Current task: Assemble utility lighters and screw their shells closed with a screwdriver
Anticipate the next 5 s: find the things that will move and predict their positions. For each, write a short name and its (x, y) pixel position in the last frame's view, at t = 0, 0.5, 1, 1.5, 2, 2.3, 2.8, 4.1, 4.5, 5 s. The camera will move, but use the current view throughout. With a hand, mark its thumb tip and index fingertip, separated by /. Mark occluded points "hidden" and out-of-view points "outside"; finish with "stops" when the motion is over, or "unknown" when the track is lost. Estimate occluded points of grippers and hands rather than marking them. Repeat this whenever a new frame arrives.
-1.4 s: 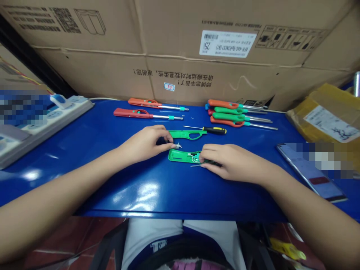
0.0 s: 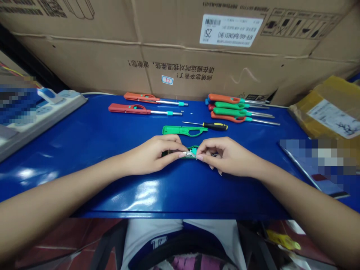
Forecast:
left hand: (185, 156)/(192, 155) (185, 156)/(192, 156) (185, 158)/(193, 158) (185, 160)/(193, 160) (186, 159)/(193, 159) (186, 159)/(193, 160) (185, 161)/(191, 163) (186, 162)/(192, 162) (180, 157)/(188, 156) (177, 153)/(183, 153)
right hand: (197, 157)/(198, 160) (198, 157)/(198, 160) (198, 158)/(199, 161) (198, 159)/(199, 162) (199, 157)/(198, 161) (198, 157)/(196, 161) (197, 158)/(195, 162) (199, 158)/(196, 162) (198, 156)/(192, 153) (199, 158)/(189, 148)

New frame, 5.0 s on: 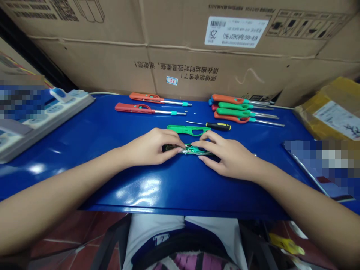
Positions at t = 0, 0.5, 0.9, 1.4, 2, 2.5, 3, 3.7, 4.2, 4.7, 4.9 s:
open green lighter body with metal barrel: (191, 151) (190, 148) (192, 147) (197, 147) (197, 148) (199, 149) (197, 149) (197, 149) (195, 152) stops
green lighter shell cover: (188, 130) (188, 130) (188, 130) (188, 130) (188, 130) (188, 130) (192, 132) (195, 142) (194, 147) stops
left hand: (181, 151)/(187, 152) (182, 151)/(184, 149) (181, 151)/(186, 151) (178, 149)/(181, 145) (176, 151)/(179, 151) (179, 148)/(187, 144) (175, 135)/(179, 133) (178, 151)/(181, 141) (179, 155)/(183, 145) stops
right hand: (202, 157)/(192, 147) (200, 160)/(187, 149) (198, 161)/(187, 149) (213, 139)/(206, 127) (214, 150)/(221, 153) (214, 143)/(212, 141) (211, 139)/(211, 139) (205, 150)/(202, 139) (205, 154)/(202, 144) stops

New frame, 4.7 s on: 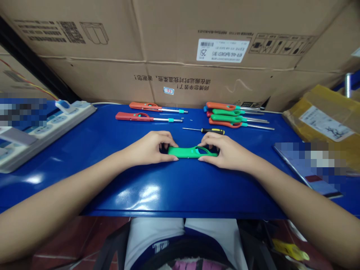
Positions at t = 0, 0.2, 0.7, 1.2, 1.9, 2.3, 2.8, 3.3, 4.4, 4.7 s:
open green lighter body with metal barrel: (190, 157) (190, 156) (192, 156) (192, 153) (194, 153) (194, 152) (195, 152) (199, 152) stops
green lighter shell cover: (190, 152) (190, 152) (190, 151) (191, 149) (189, 145) stops
left hand: (178, 160)/(180, 151) (178, 158)/(179, 151) (178, 158)/(179, 150) (179, 154)/(179, 148) (179, 160)/(179, 149) (179, 153)/(183, 144) (182, 156)/(189, 148) (187, 164)/(198, 154) stops
right hand: (200, 159)/(199, 150) (201, 159)/(199, 151) (207, 157)/(198, 150) (205, 157)/(197, 144) (204, 145)/(197, 141) (203, 149)/(199, 143) (204, 152)/(206, 154) (208, 151)/(205, 153) (210, 149)/(209, 152) (209, 150)/(209, 153)

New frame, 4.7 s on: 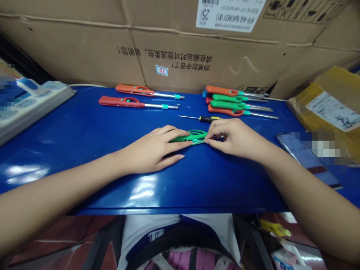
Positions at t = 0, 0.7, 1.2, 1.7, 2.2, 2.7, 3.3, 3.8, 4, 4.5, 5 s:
left hand: (182, 157)/(195, 144) (182, 157)/(196, 144) (182, 158)/(196, 144) (182, 155)/(196, 141) (179, 144)/(181, 135) (178, 144)/(182, 132) (179, 139)/(181, 130) (177, 139)/(180, 127) (179, 145)/(182, 128) (178, 141)/(181, 131) (174, 148)/(180, 137)
right hand: (207, 141)/(207, 144) (207, 140)/(206, 141) (204, 140)/(202, 144) (204, 143)/(201, 145) (205, 140)/(205, 139) (205, 141)/(205, 143) (205, 140)/(205, 143) (203, 135)/(204, 130) (204, 134)/(204, 130) (204, 141)/(204, 134) (206, 145)/(210, 141)

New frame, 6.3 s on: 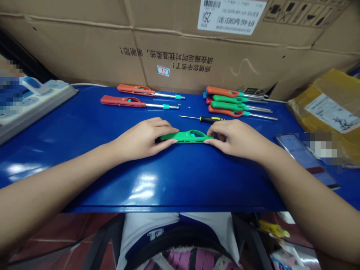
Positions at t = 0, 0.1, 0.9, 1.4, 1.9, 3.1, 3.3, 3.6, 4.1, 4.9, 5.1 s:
green lighter shell cover: (186, 137) (186, 137) (185, 131) (177, 125) stops
left hand: (176, 142)/(181, 134) (177, 143)/(181, 134) (176, 135)/(180, 128) (172, 129)/(173, 123) (176, 148)/(187, 145) (181, 153)/(194, 142) (178, 148)/(194, 142) (175, 151)/(194, 147) (173, 156)/(193, 153) stops
right hand: (206, 141)/(209, 140) (206, 142)/(210, 140) (207, 135)/(208, 134) (206, 140)/(207, 141) (205, 141)/(207, 144) (204, 146)/(198, 145) (204, 145)/(198, 146) (204, 143)/(200, 145) (202, 149)/(200, 153) stops

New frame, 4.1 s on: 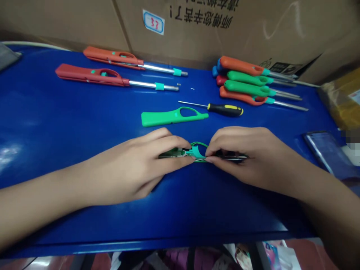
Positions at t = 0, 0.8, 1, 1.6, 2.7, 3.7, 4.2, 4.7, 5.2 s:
open green lighter body with metal barrel: (196, 153) (197, 155) (198, 156) (200, 157) (195, 162) (196, 160) (196, 160) (197, 158) (200, 165)
green lighter shell cover: (173, 116) (173, 116) (173, 116) (173, 116) (174, 117) (172, 116) (184, 121) (191, 137) (186, 141)
left hand: (169, 167)/(200, 163) (169, 166)/(201, 165) (171, 166)/(201, 165) (175, 166)/(198, 164) (166, 126)/(170, 111) (163, 127)/(163, 113) (173, 136)/(174, 121) (174, 151)/(181, 137) (168, 157)/(177, 141)
right hand: (212, 156)/(208, 160) (211, 158)/(205, 164) (212, 158)/(206, 162) (213, 158)/(208, 162) (214, 163)/(215, 163) (218, 160)/(215, 160) (217, 158)/(215, 160) (214, 157)/(212, 158) (232, 135)/(229, 139)

